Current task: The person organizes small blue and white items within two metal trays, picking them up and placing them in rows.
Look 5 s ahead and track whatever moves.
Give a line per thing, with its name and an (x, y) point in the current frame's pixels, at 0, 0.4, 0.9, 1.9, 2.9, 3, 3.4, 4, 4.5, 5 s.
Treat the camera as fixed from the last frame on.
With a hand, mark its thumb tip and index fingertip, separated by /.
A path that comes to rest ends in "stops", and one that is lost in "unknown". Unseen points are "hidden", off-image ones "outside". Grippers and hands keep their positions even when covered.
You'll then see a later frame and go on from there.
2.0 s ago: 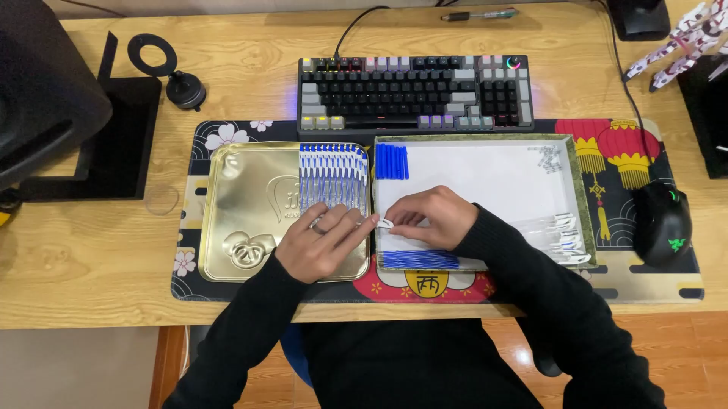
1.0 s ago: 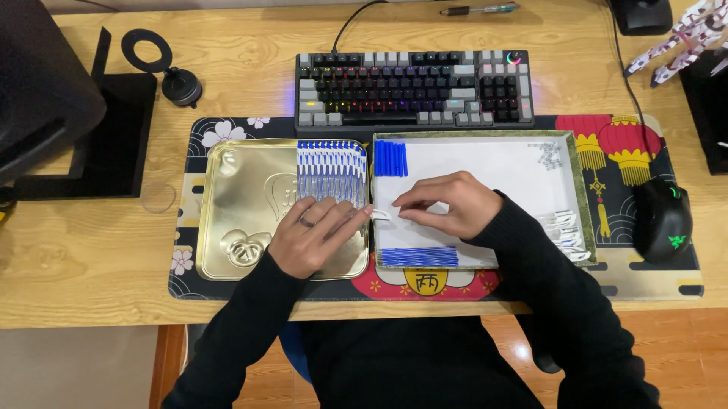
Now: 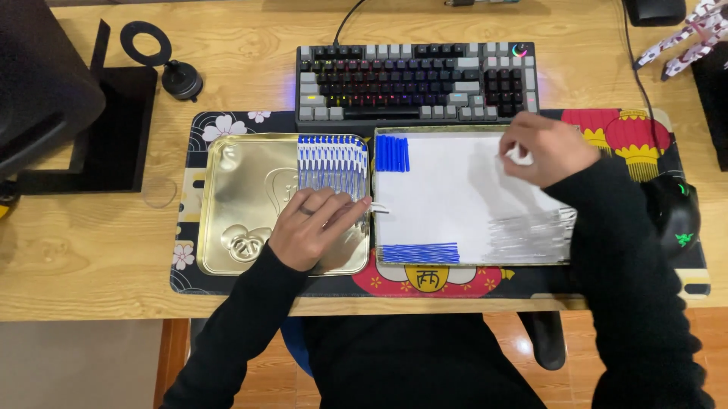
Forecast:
clear pen barrel with white clip: (362, 206) (364, 206) (370, 212) (517, 207) (531, 222) (532, 222) hidden hidden hidden hidden
left hand: (342, 200)/(365, 197) (342, 201)/(367, 196) (345, 204)/(370, 198) (364, 228)/(368, 210) (362, 226)/(365, 213) (363, 225)/(365, 212) (358, 218)/(363, 207) (314, 182)/(323, 162) (310, 181)/(306, 162) (300, 181)/(299, 160)
right hand: (504, 162)/(506, 156) (550, 143)/(559, 139) (518, 149)/(525, 145) (552, 200)/(544, 195) (557, 232)/(543, 219) (556, 233)/(542, 222) (547, 222)/(537, 213) (474, 205)/(475, 196) (425, 193)/(425, 189) (420, 195)/(420, 189)

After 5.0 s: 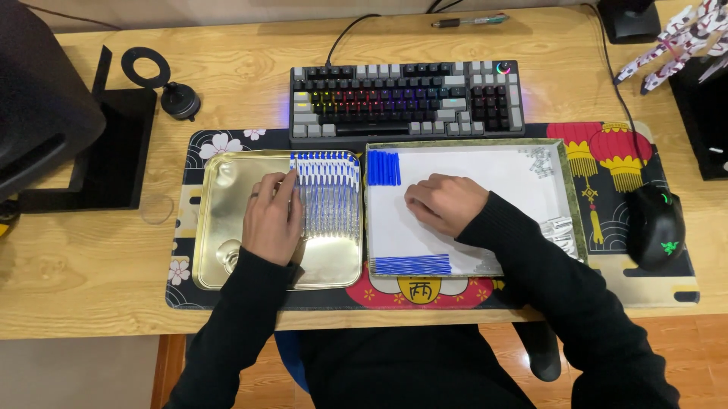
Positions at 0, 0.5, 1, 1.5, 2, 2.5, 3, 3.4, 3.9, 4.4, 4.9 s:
clear pen with white clip and blue trim: (293, 192) (289, 192) (282, 191) (277, 194) (281, 190) (340, 203) (360, 222) (343, 210) (349, 210) stops
left hand: (295, 195)/(294, 175) (289, 194)/(286, 173) (285, 194)/(280, 175) (279, 196)/(275, 176) (286, 192)/(291, 171) (338, 214)/(348, 192) (354, 229)/(364, 215) (343, 218)/(348, 199) (346, 224)/(352, 200) stops
right hand: (411, 206)/(412, 201) (411, 210)/(411, 203) (411, 212)/(411, 205) (409, 213)/(409, 206) (400, 213)/(402, 211) (373, 242)/(370, 241) (365, 255)/(358, 253) (359, 259)/(350, 257) (352, 262)/(344, 256) (352, 265)/(343, 263) (384, 216)/(376, 239)

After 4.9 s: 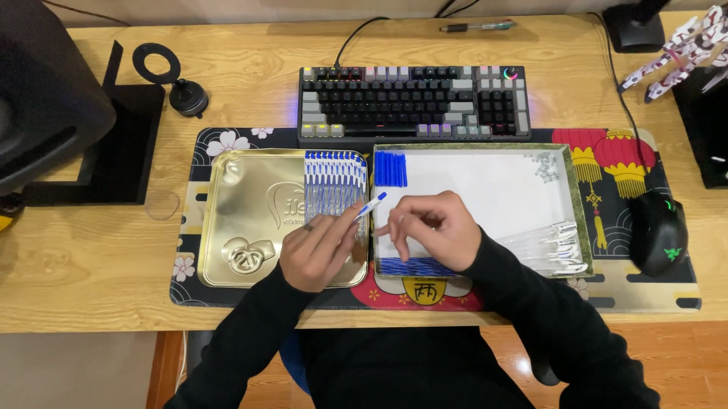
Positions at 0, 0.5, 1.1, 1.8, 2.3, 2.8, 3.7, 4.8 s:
clear pen with white clip and blue trim: (358, 216) (365, 231) (355, 210) (361, 216) (363, 214) (367, 230) (357, 215) (360, 209)
left hand: (353, 228)/(361, 206) (360, 235)/(371, 217) (354, 222)/(358, 204) (359, 226)/(367, 204) (358, 225)/(370, 206) (363, 238)/(375, 219) (354, 225)/(363, 207) (352, 222)/(364, 199)
right hand: (392, 217)/(384, 240) (390, 206)/(413, 241) (389, 211)/(408, 241) (368, 252)/(382, 259) (360, 267)/(376, 273) (393, 207)/(414, 251) (401, 198)/(416, 235) (358, 258)/(373, 259)

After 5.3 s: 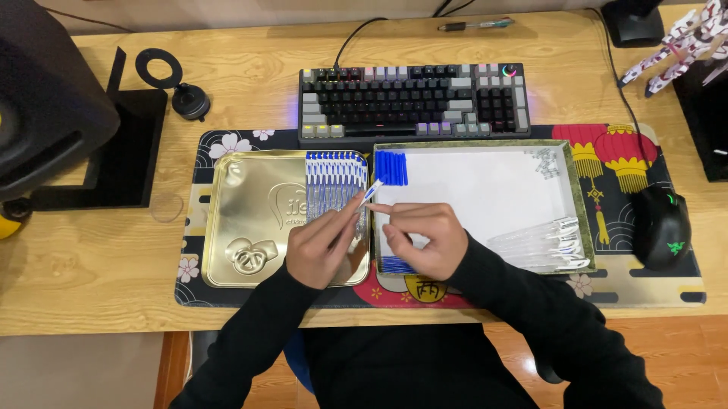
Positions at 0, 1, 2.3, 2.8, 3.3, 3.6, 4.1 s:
blue pen plunger: hidden (429, 165) (410, 174) (402, 166) stops
left hand: (353, 220)/(364, 196) (337, 217)/(352, 217) (351, 225)/(362, 222) (347, 221)/(359, 219) stops
right hand: (379, 225)/(399, 254) (448, 148)/(447, 186) (411, 195)/(411, 181) (405, 205)/(402, 173) (407, 206)/(400, 170) (409, 195)/(400, 172) (401, 193)/(395, 174)

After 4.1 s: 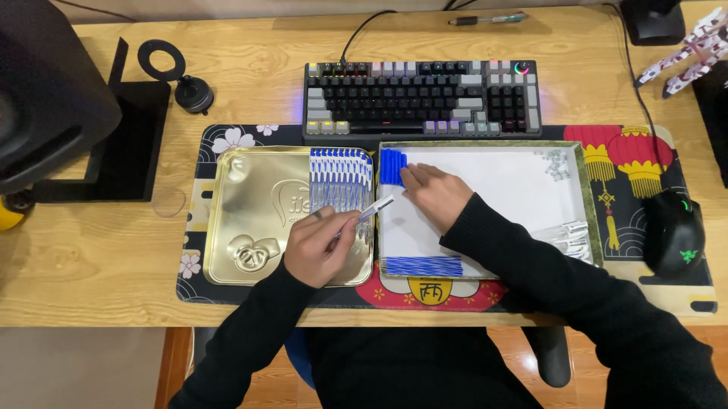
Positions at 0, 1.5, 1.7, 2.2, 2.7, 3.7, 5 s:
clear pen with white clip and blue trim: (365, 215) (372, 214) (374, 215) (376, 218) (362, 204) (351, 197) (352, 198)
thin blue ink refill: hidden hidden hidden hidden (415, 195) (423, 216) (412, 251)
left hand: (353, 221)/(364, 216) (360, 217)/(369, 209) (358, 221)/(372, 213) (361, 218)/(373, 215) (347, 209)/(354, 200) (343, 204)/(348, 190) (345, 203)/(350, 191)
right hand: (407, 191)/(402, 172) (415, 192)/(413, 184) (402, 217)/(396, 207) (406, 221)/(402, 214) (444, 195)/(438, 196) (450, 214)/(450, 204) (422, 250)/(405, 243)

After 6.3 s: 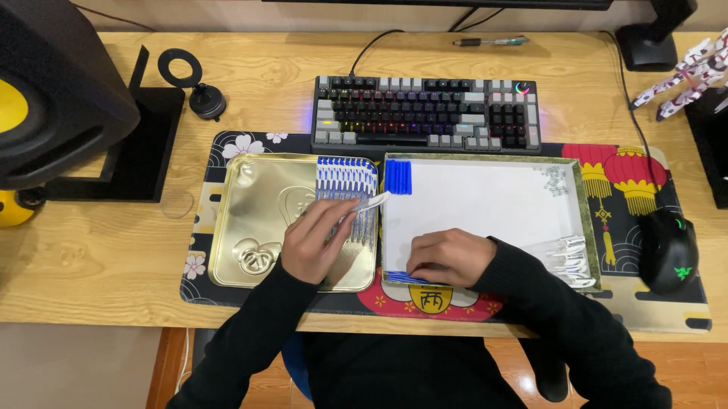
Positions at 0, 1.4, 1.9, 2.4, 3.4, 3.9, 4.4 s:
clear pen with white clip and blue trim: (361, 208) (360, 207) (360, 207) (362, 209) (383, 233) stops
left hand: (354, 213)/(362, 201) (354, 213)/(360, 202) (353, 214)/(361, 202) (353, 215)/(363, 203) (369, 233)/(383, 232) (378, 241)/(387, 241) (372, 237)/(383, 232)
right hand: (413, 276)/(410, 275) (409, 275)/(410, 272) (411, 273)/(411, 270) (407, 271)/(408, 269) (412, 240)/(404, 228) (412, 243)/(408, 237) (450, 219)/(442, 211)

